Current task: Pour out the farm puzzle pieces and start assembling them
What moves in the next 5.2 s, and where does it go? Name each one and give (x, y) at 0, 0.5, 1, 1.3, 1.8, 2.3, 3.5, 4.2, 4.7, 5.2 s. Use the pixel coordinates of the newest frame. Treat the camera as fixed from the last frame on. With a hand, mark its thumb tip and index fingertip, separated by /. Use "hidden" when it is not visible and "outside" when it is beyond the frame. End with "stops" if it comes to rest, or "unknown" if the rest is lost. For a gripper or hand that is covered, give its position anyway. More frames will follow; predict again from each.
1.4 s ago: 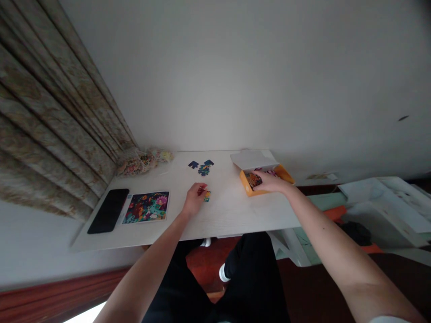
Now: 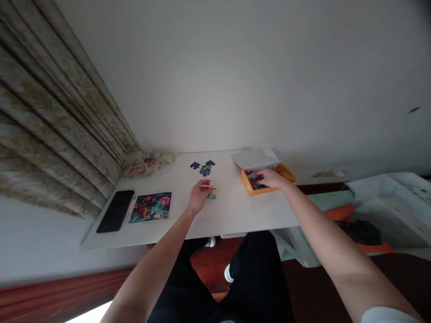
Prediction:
handful of dark blue puzzle pieces: (204, 168) (204, 168) (204, 168) (207, 167) (206, 171) (203, 172) (216, 190) (273, 171) hidden hidden
small teal and orange puzzle pieces: (211, 193) (238, 191) (256, 168) hidden hidden hidden hidden hidden hidden hidden
left hand: (213, 187)/(210, 183) (233, 188)/(232, 185) (204, 174)/(195, 166) (208, 167)/(197, 160) (205, 175)/(201, 165) (200, 173)/(200, 167) (212, 191)/(217, 189) (223, 196)/(224, 192) (241, 167)/(238, 165) (245, 167)/(241, 163)
right hand: (254, 182)/(255, 181) (237, 192)/(237, 187) (251, 167)/(251, 165) (211, 167)/(211, 162) (214, 166)/(212, 159) (210, 169)/(210, 167) (211, 193)/(215, 192) (267, 168)/(266, 169) (283, 178)/(283, 175) (277, 175)/(278, 168)

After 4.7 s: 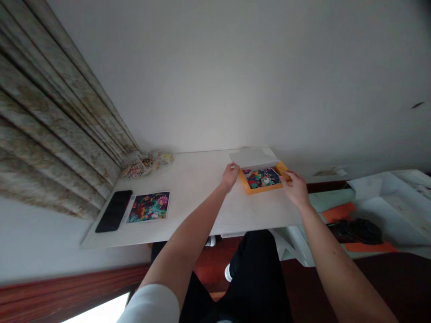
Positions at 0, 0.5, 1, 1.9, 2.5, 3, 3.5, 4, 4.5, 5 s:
yellow puzzle box: (263, 179) (262, 178) (264, 179) (267, 182) (261, 163) (260, 157) stops
clear bag of greenish puzzle pieces: (137, 167) (137, 167) (137, 167) (137, 167) (137, 167) (134, 166) (142, 161) (208, 193) (219, 196) (221, 194)
left hand: (238, 166)/(235, 164) (243, 166)/(239, 162) (245, 168)/(240, 159) (237, 195)/(246, 189) (159, 167)/(152, 161) (130, 158)/(132, 161) (136, 137)/(135, 145) (207, 168)/(205, 173) (208, 170)/(206, 176) (203, 193)/(198, 193)
right hand: (281, 176)/(281, 173) (276, 174)/(277, 167) (274, 184)/(288, 175) (263, 195)/(280, 183) (247, 174)/(249, 166) (244, 166)/(248, 158) (212, 190)/(214, 184) (230, 187)/(229, 187) (230, 191)/(229, 190) (231, 191)/(231, 185)

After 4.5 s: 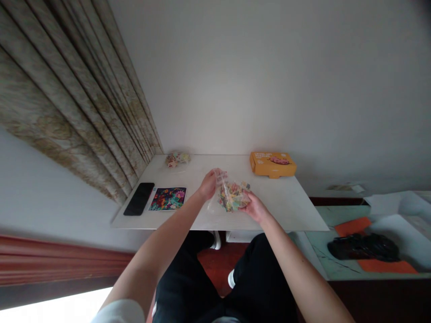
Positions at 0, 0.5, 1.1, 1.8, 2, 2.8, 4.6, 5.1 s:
clear bag of greenish puzzle pieces: (232, 195) (233, 193) (223, 186) (168, 158) (153, 150) (161, 165) stops
clear zip bag for farm puzzle: (178, 159) (178, 159) (178, 159) (178, 159) (178, 160) (228, 184) (234, 192) (234, 193)
pile of bright farm puzzle pieces: (178, 160) (178, 160) (178, 160) (178, 160) (175, 158) (224, 178) (235, 189) (233, 190)
left hand: (225, 169)/(222, 175) (217, 191)/(212, 190) (214, 177)/(211, 180) unknown
right hand: (242, 191)/(241, 190) (243, 191)/(243, 186) (231, 186)/(230, 183) (185, 166)/(190, 165) (177, 165)/(183, 163) (232, 196)/(237, 198) (246, 185)/(247, 188) (249, 185)/(248, 187)

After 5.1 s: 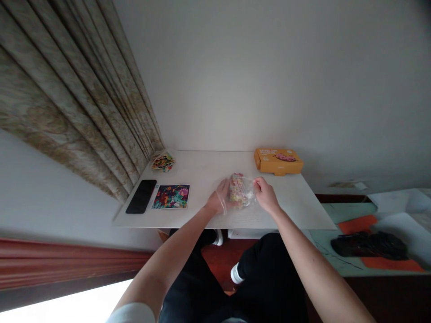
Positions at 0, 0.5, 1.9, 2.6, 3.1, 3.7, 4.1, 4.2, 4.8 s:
clear zip bag for farm puzzle: (238, 191) (237, 193) (248, 193) (255, 194) (264, 194) (278, 176) (233, 175) (217, 165) (181, 153)
pile of bright farm puzzle pieces: (239, 188) (232, 189) (223, 187) (219, 188) (219, 188) (222, 190) (224, 192) stops
left hand: (240, 205)/(231, 179) (237, 202)/(228, 176) (247, 195)/(250, 186) (242, 195)/(250, 185) (238, 191)/(246, 188) (241, 172)/(247, 173) (223, 163)/(220, 160) (203, 159)/(199, 153) (173, 158)/(173, 145)
right hand: (255, 183)/(253, 185) (257, 182)/(255, 184) (257, 184)/(257, 187) (266, 186)/(268, 190) (277, 185)/(279, 188) (297, 172)/(296, 171) (251, 165)/(250, 168) (247, 166)/(247, 168) (247, 177)/(249, 177)

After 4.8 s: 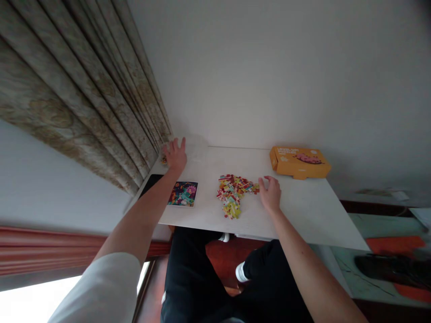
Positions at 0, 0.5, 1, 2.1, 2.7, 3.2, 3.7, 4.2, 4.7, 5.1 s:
double-sided puzzle picture card: (182, 193) (181, 194) (178, 196) (191, 214) (185, 205) (181, 198) (185, 194) stops
left hand: (182, 152)/(182, 139) (191, 190)/(195, 181) (187, 194)/(188, 183) (188, 206)/(185, 190) (186, 188)/(190, 184) (185, 183)/(190, 182) (196, 188)/(201, 183) (221, 205)/(224, 192) (236, 200)/(235, 184) (225, 176)/(227, 168)
right hand: (260, 178)/(263, 177) (268, 181)/(269, 180) (254, 207)/(257, 201) (205, 207)/(205, 195) (206, 202)/(208, 202) (200, 216)/(202, 203) (220, 219)/(223, 211) (232, 207)/(230, 194) (245, 193)/(248, 182) (238, 192)/(240, 181)

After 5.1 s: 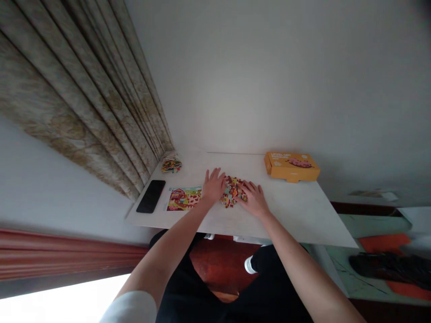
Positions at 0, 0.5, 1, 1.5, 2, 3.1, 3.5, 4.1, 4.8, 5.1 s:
clear zip bag for farm puzzle: (190, 158) (171, 155) stops
pile of bright farm puzzle pieces: (232, 190) (227, 184) (229, 188) (241, 193) (235, 194) (235, 175) (236, 176) (236, 173) (230, 171) (231, 170)
left hand: (223, 180)/(224, 173) (183, 165)/(181, 162) (216, 183)/(213, 173) (235, 204)/(233, 187) (205, 196)/(204, 186) (226, 171)/(227, 165) (232, 175)/(239, 170) (235, 164)/(238, 153) (236, 189)/(240, 180) (237, 190)/(241, 182)
right hand: (235, 196)/(237, 185) (235, 196)/(238, 185) (239, 193)/(241, 184) (252, 194)/(255, 186) (239, 198)/(241, 185) (248, 167)/(248, 163) (247, 173)/(245, 169) (242, 171)/(243, 169) (252, 172)/(251, 174) (243, 165)/(241, 167)

